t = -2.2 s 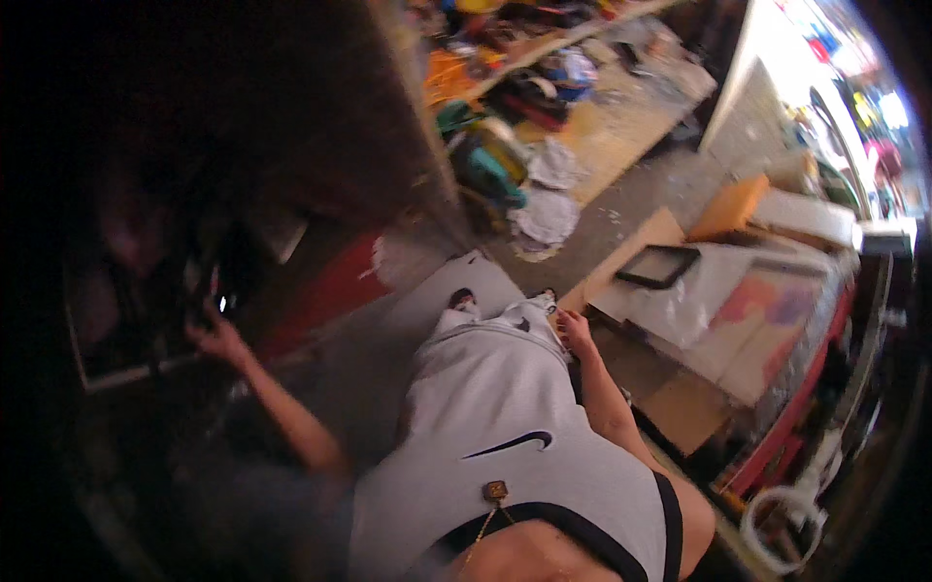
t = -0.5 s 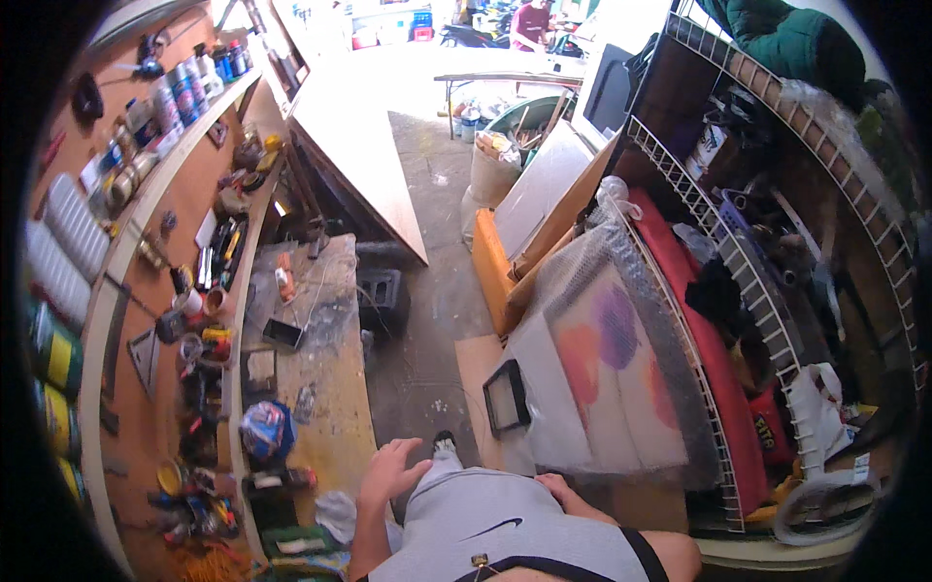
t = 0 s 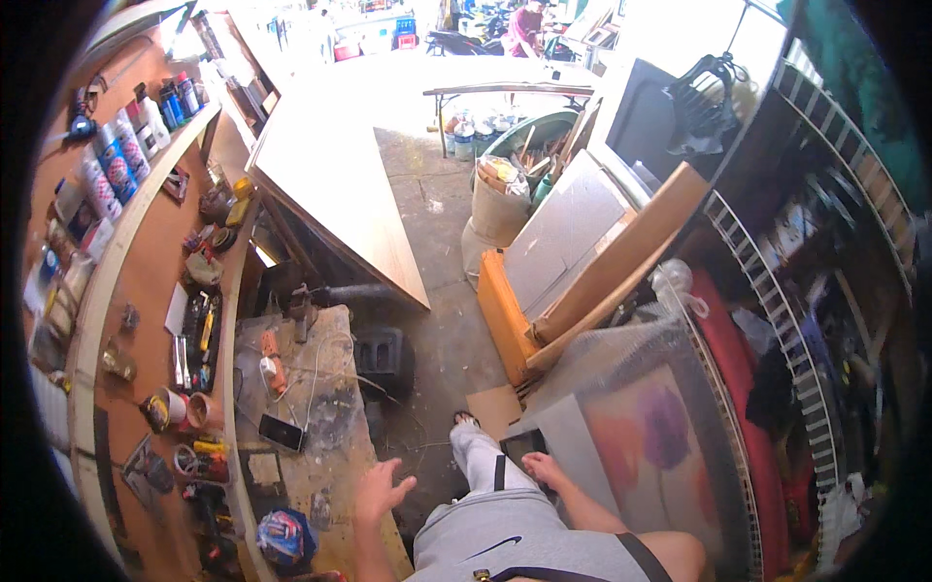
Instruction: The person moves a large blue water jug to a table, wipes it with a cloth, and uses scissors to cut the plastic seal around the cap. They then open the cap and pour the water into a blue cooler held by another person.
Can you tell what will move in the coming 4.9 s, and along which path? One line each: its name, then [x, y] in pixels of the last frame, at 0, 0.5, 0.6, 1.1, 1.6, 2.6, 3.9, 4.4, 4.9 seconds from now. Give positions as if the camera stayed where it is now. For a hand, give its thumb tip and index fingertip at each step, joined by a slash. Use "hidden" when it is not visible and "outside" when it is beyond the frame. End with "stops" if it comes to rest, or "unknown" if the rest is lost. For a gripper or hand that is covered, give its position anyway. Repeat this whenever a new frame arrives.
left hand: [413, 483]/[397, 461] [423, 336]/[415, 328] [410, 312]/[399, 306] [410, 258]/[402, 262] [406, 201]/[399, 207] [371, 167]/[371, 172] [369, 79]/[370, 81] [412, 71]/[411, 74] [445, 70]/[443, 71]
right hand: [522, 459]/[523, 459] [510, 360]/[510, 364] [516, 338]/[515, 342] [487, 281]/[487, 286] [470, 215]/[472, 221] [418, 116]/[421, 120] [421, 72]/[423, 76] [442, 60]/[445, 63] [479, 58]/[480, 61]

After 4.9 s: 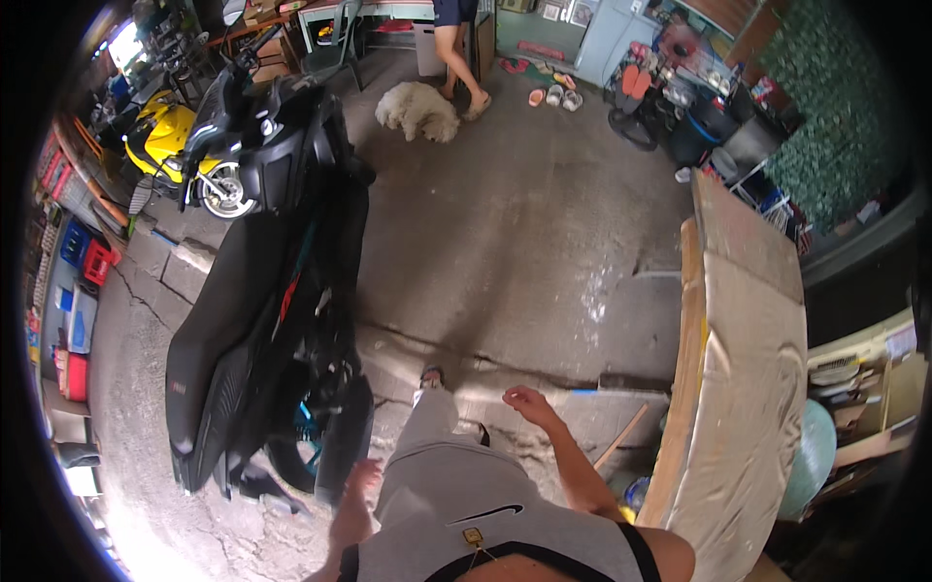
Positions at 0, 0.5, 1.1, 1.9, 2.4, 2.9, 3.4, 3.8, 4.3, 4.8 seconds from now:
left hand: [378, 462]/[381, 469] [365, 228]/[370, 229] [370, 146]/[373, 150] [295, 116]/[299, 121] [227, 123]/[231, 125] [208, 124]/[210, 127] [176, 136]/[177, 139] [152, 145]/[153, 147] [137, 162]/[139, 163] [113, 162]/[114, 164]
right hand: [503, 399]/[506, 396] [569, 245]/[567, 252] [467, 99]/[468, 104] [314, 72]/[316, 76] [292, 76]/[296, 79] [237, 82]/[240, 82] [203, 94]/[207, 95] [191, 105]/[192, 105] [135, 118]/[136, 119] [124, 121]/[126, 121]

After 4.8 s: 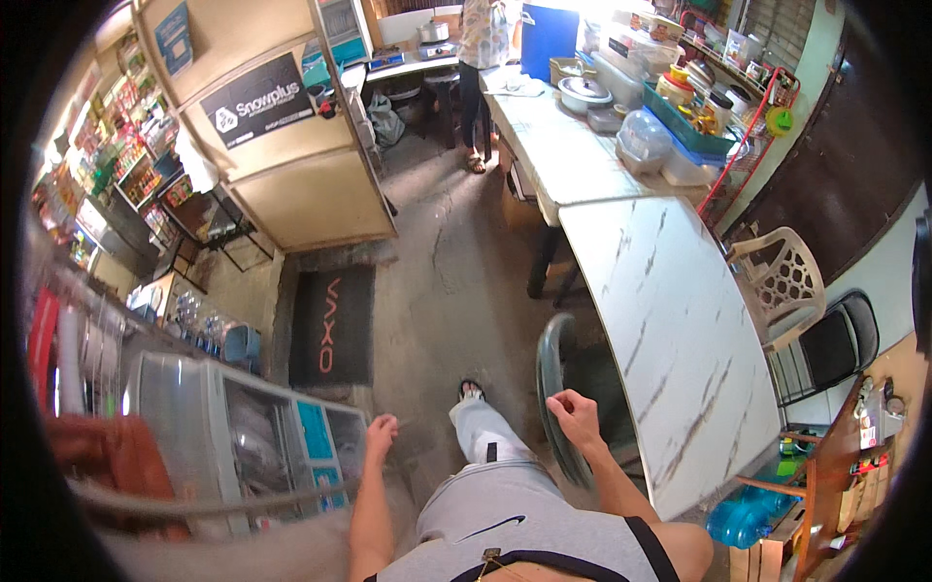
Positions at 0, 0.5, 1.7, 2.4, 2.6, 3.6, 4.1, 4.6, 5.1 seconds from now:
left hand: [393, 420]/[395, 422] [375, 395]/[378, 401] [416, 177]/[414, 182] [428, 125]/[429, 127] [435, 124]/[436, 128] [449, 121]/[447, 127] [455, 119]/[452, 122] [468, 123]/[466, 129] [495, 170]/[495, 175]
right hand: [549, 400]/[553, 401] [424, 231]/[426, 224] [499, 142]/[500, 146] [509, 115]/[516, 118] [509, 115]/[516, 118] [506, 111]/[513, 115] [504, 111]/[513, 115] [499, 105]/[507, 113] [473, 219]/[469, 233]

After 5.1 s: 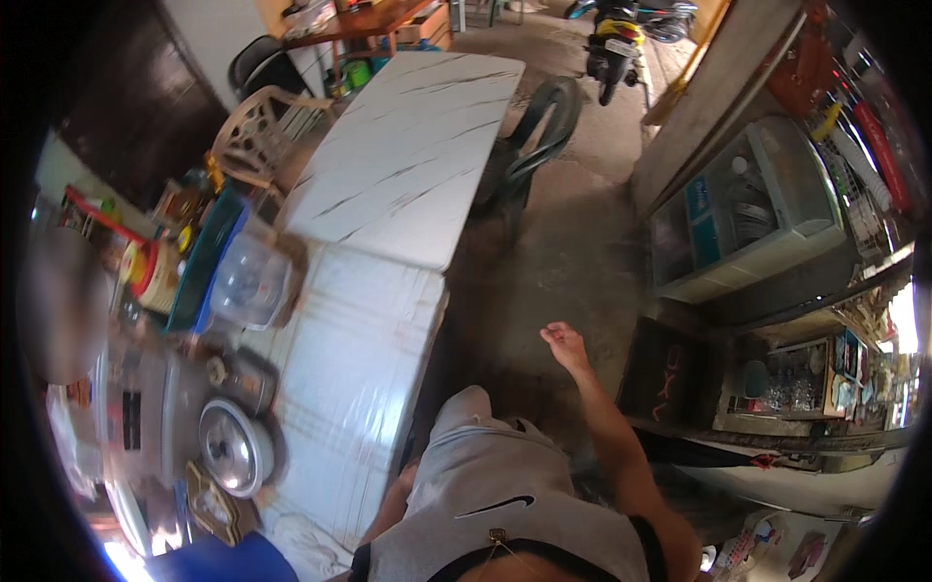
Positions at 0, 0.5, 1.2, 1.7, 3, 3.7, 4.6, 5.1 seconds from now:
left hand: [424, 469]/[424, 468] [470, 347]/[472, 345] [561, 236]/[558, 240] [564, 156]/[561, 162] [489, 49]/[492, 56] [517, 29]/[516, 33] [502, 28]/[505, 34] [503, 28]/[505, 33]
right hand: [537, 337]/[545, 331] [608, 302]/[605, 308] [647, 163]/[646, 168] [616, 107]/[619, 113] [427, 45]/[421, 45] [424, 61]/[418, 64] stops

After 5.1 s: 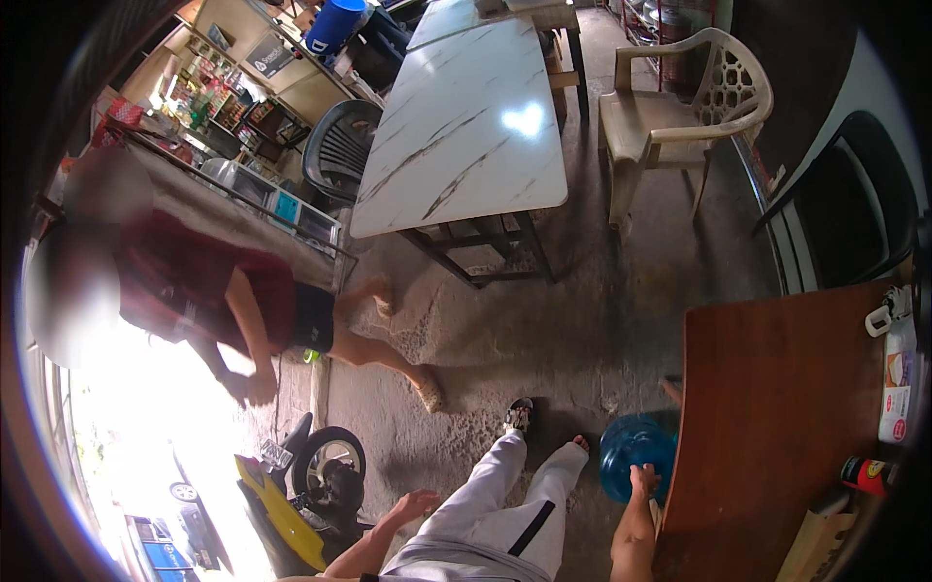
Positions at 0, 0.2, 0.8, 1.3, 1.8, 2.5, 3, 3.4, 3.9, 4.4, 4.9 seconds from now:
large blue water jug: [636, 457] [636, 461] [621, 438] [616, 446] [602, 418] [431, 337] [363, 279] [362, 241] [357, 201] [374, 130] [374, 74]
left hand: [435, 501]/[435, 497] [434, 502]/[437, 498] [422, 521]/[422, 517] [419, 565]/[420, 566] [415, 578]/[419, 579] [291, 377]/[292, 372] [284, 258]/[289, 256] [321, 204]/[324, 207] [299, 175]/[302, 173] [356, 107]/[367, 111] [393, 91]/[401, 104]
right hand: [633, 469]/[647, 466] [632, 472]/[647, 469] [630, 458]/[634, 461] [636, 482]/[647, 478] [624, 450]/[636, 439] [437, 379]/[454, 379] [356, 305]/[375, 306] [336, 271]/[347, 278] [329, 220]/[335, 232] [350, 141]/[359, 147] [344, 58]/[354, 56]

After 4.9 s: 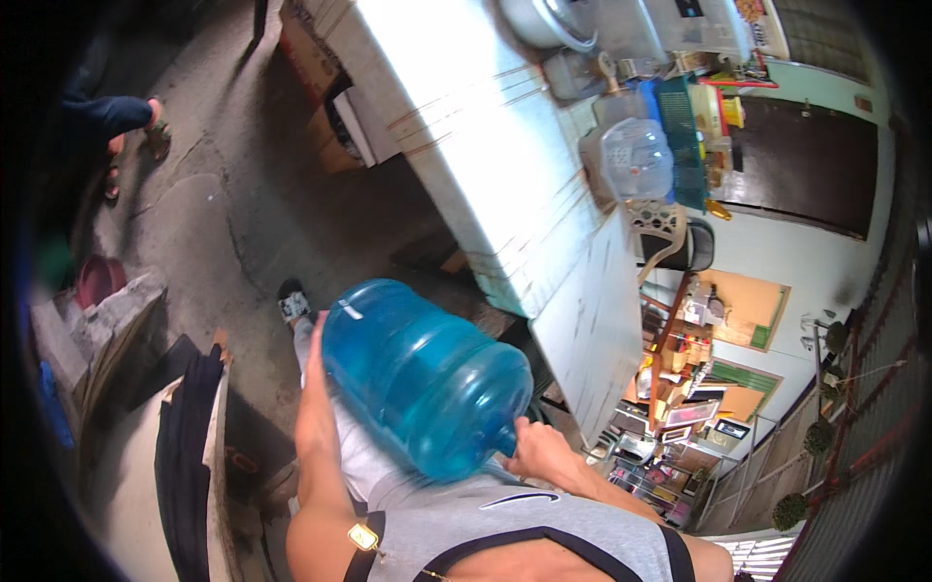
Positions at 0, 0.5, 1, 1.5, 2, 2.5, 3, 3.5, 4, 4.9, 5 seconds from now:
large blue water jug: [425, 381] [554, 300] [625, 167] stops
left hand: [319, 315]/[331, 316] [327, 261]/[382, 246] [429, 202]/[415, 209] [783, 512]/[741, 566] outside outside outside unknown
right hand: [509, 459]/[526, 433] [710, 363]/[710, 320] [801, 190]/[796, 175] [758, 381]/[719, 319] outside outside outside [58, 288]/[62, 266] unknown

